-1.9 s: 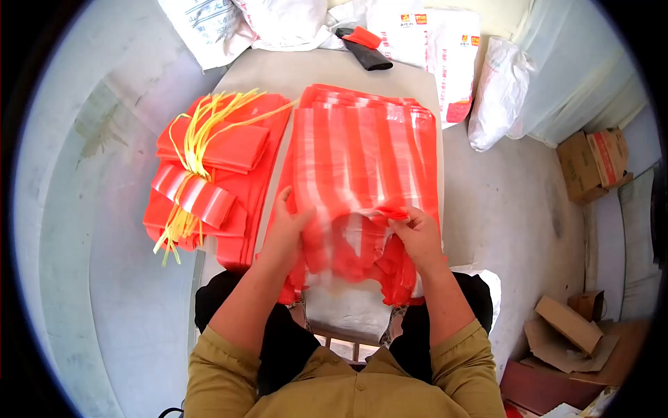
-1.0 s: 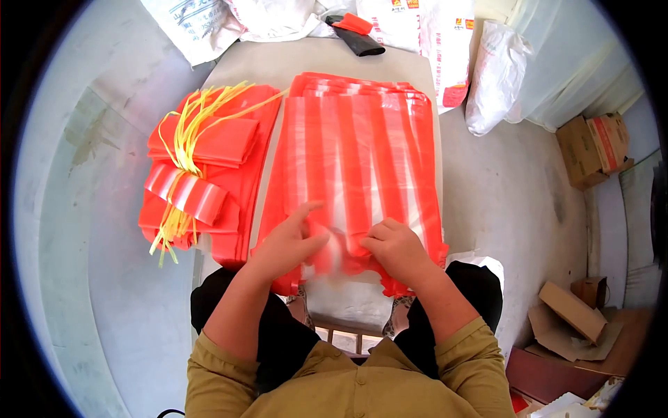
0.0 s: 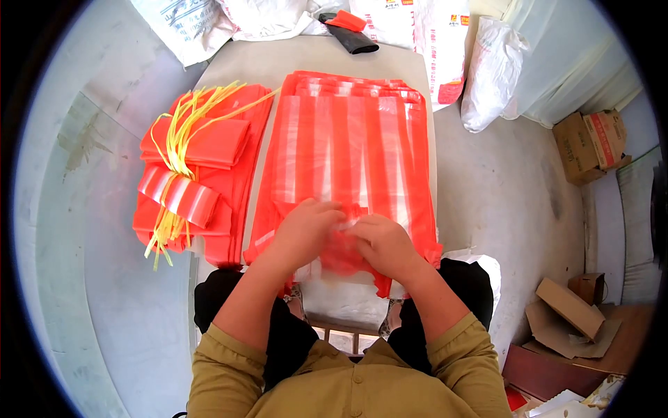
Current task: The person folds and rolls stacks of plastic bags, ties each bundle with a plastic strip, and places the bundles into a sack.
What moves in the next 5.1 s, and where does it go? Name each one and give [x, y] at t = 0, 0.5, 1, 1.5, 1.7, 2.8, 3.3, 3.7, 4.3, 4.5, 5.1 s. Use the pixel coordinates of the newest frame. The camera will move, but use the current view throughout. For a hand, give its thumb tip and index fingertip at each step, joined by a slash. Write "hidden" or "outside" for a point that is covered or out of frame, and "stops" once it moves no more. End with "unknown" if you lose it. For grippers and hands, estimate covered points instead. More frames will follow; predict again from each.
left hand: [327, 230]/[342, 217] [333, 233]/[342, 221] [333, 222]/[332, 219] [331, 214]/[329, 219] [329, 213]/[333, 213] [334, 238]/[343, 224] [331, 247]/[341, 232] [334, 245]/[344, 234] [334, 241]/[343, 237] [337, 236]/[344, 231] [342, 218]/[339, 214]
right hand: [355, 240]/[349, 234] [352, 216]/[348, 207] [422, 198]/[415, 190] [430, 205]/[424, 190] [425, 210]/[414, 199] [391, 230]/[369, 207] [380, 218]/[363, 201] [368, 216]/[361, 192] [352, 221]/[347, 192] [351, 223]/[344, 192] [364, 225]/[355, 212]

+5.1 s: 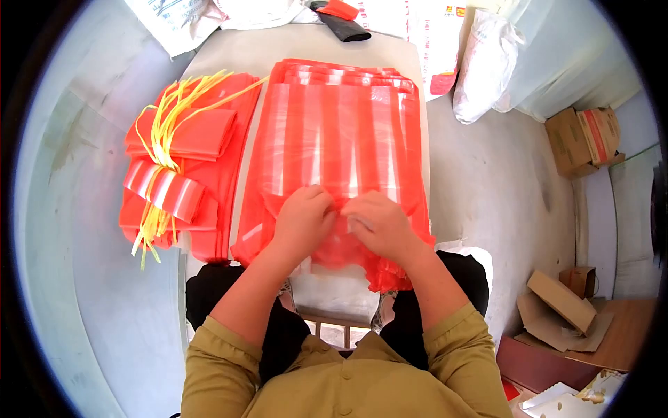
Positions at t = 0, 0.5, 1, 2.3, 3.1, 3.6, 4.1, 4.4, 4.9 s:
red and white striped plastic bag bundle: [332, 153] [333, 151] [331, 149] [338, 171] [340, 170] [342, 166] [341, 181] stops
left hand: [333, 210]/[329, 207] [324, 222]/[332, 200] [313, 215]/[325, 195] [281, 199]/[273, 204] [276, 223]/[273, 207] [266, 217]/[273, 195] [264, 195]/[263, 192] [275, 187]/[265, 171] [281, 198]/[278, 179]
right hand: [356, 218]/[346, 204] [359, 224]/[345, 209] [362, 215]/[347, 200] [404, 211]/[405, 189] [401, 217]/[399, 206] [409, 217]/[399, 200] [418, 199]/[418, 196] [417, 180]/[416, 176] [402, 172]/[407, 166]

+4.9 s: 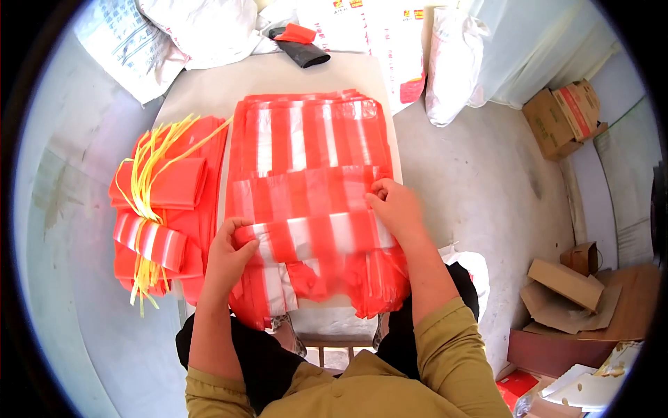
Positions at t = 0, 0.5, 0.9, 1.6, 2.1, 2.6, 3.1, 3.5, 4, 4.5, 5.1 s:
red and white striped plastic bag bundle: [311, 214] [309, 215] [315, 214] [323, 216] [320, 216] [320, 217] [316, 216] [314, 215] [321, 214] [329, 234] [333, 230]
left hand: [256, 242]/[250, 223] [254, 248]/[250, 231] [256, 246]/[253, 231] [256, 233]/[251, 220] [257, 230]/[254, 220] [256, 228]/[255, 220] [255, 228]/[253, 219] [255, 226]/[246, 210] [272, 253]/[281, 224] [270, 264]/[271, 254] [260, 239]/[264, 229]
right hand: [372, 196]/[378, 189] [373, 194]/[379, 191] [384, 193]/[389, 185] [391, 196]/[393, 192] [356, 223]/[352, 208] [352, 221]/[366, 218] [356, 212]/[365, 203] [339, 255]/[320, 220] [357, 242]/[338, 216] [388, 245]/[382, 232] [401, 219]/[401, 208]

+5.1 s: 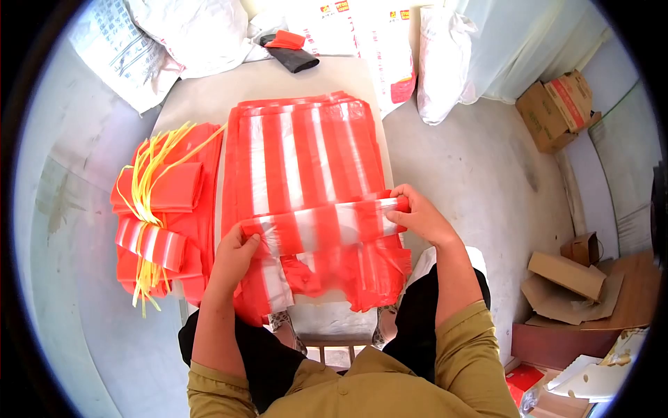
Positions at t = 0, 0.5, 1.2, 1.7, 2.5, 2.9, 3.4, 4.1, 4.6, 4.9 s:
red and white striped plastic bag bundle: [324, 226] [322, 226] [322, 227] [317, 227] [320, 225] [317, 225] [317, 225] [331, 199] [318, 219] [317, 220]
left hand: [255, 236]/[259, 228] [259, 236]/[255, 223] [254, 234]/[257, 224] [248, 231]/[239, 221] [298, 258]/[291, 216] [281, 253]/[281, 216] [280, 248]/[289, 219] [296, 250]/[299, 235] [324, 266]/[311, 235] [320, 260]/[311, 237]
right hand: [389, 212]/[389, 202] [391, 216]/[389, 197] [391, 213]/[389, 214] [386, 200]/[386, 193] [329, 256]/[322, 217] [357, 237]/[351, 201] [368, 229]/[348, 208] [376, 181]/[405, 144] [333, 219]/[337, 191] [337, 224]/[341, 195]

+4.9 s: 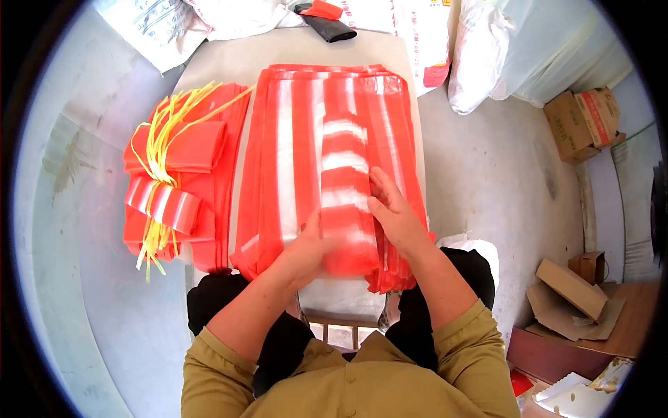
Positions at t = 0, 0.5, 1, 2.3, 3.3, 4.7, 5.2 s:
red and white striped plastic bag bundle: [347, 192] [342, 195] [335, 191] [341, 199] [376, 204] [447, 142] [382, 186]
yellow plastic tie strip: hidden hidden hidden hidden hidden [372, 130] [423, 142]
left hand: [346, 234]/[337, 210] [342, 229]/[332, 211] [348, 246]/[325, 214] [357, 254]/[331, 214] [194, 208]/[180, 195] [337, 212]/[356, 198] [336, 214]/[346, 203]
right hand: [368, 199]/[373, 169] [354, 215]/[363, 170] [337, 202]/[355, 159] [346, 189]/[380, 157] [385, 193]/[406, 149] [448, 165]/[477, 130] [388, 206]/[406, 139]

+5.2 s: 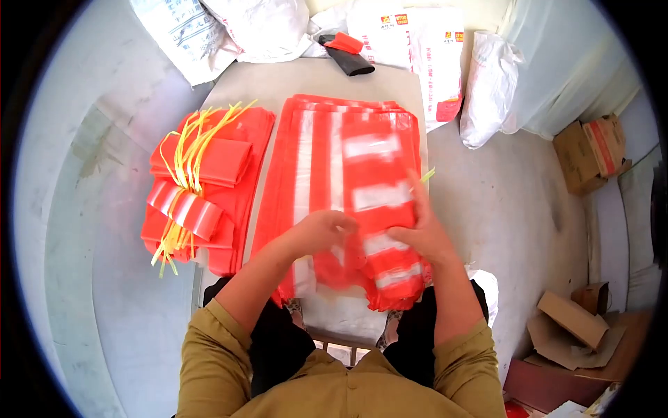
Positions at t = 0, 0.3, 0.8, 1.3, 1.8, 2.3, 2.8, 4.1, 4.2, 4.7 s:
red and white striped plastic bag bundle: [384, 211] [364, 225] [346, 223] [340, 217] [351, 222] stops
yellow plastic tie strip: [426, 176] [405, 189] [383, 191] [376, 197] [367, 207] [372, 220] [373, 205] [344, 209] stops
left hand: [345, 235]/[354, 227] [337, 231]/[337, 209] [320, 230]/[324, 218] [315, 226]/[314, 216] [298, 214]/[310, 208] [310, 195]/[320, 193] [315, 253]/[319, 247] [341, 210]/[342, 209] [341, 211]/[341, 210] [346, 212]/[344, 216]
right hand: [390, 230]/[410, 172] [364, 229]/[376, 177] [352, 232]/[362, 186] [343, 231]/[351, 185] [379, 208]/[374, 195] [384, 221]/[393, 227] [381, 201]/[367, 208] [356, 220]/[353, 206] [357, 219]/[353, 206] [352, 222]/[354, 221]

